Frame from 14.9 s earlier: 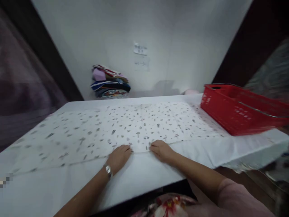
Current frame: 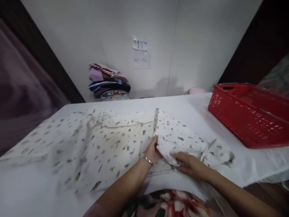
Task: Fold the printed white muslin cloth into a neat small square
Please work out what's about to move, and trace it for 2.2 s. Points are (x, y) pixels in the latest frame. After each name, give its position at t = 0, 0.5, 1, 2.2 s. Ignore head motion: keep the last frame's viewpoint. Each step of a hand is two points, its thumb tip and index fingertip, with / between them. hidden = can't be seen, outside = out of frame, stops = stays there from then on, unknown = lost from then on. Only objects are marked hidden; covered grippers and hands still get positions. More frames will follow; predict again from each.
left hand: (158, 136)/(165, 138) (148, 147)/(157, 147) (152, 150)/(156, 148) (159, 164)/(158, 167)
right hand: (180, 164)/(172, 156) (158, 172)/(156, 160) (162, 163)/(159, 162) (163, 164)/(158, 159)

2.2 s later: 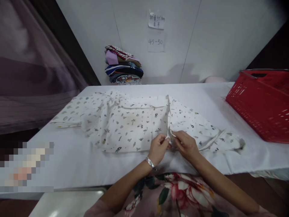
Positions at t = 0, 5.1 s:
printed white muslin cloth: (154, 125) (173, 131)
left hand: (170, 138)/(169, 141) (158, 117)/(158, 121)

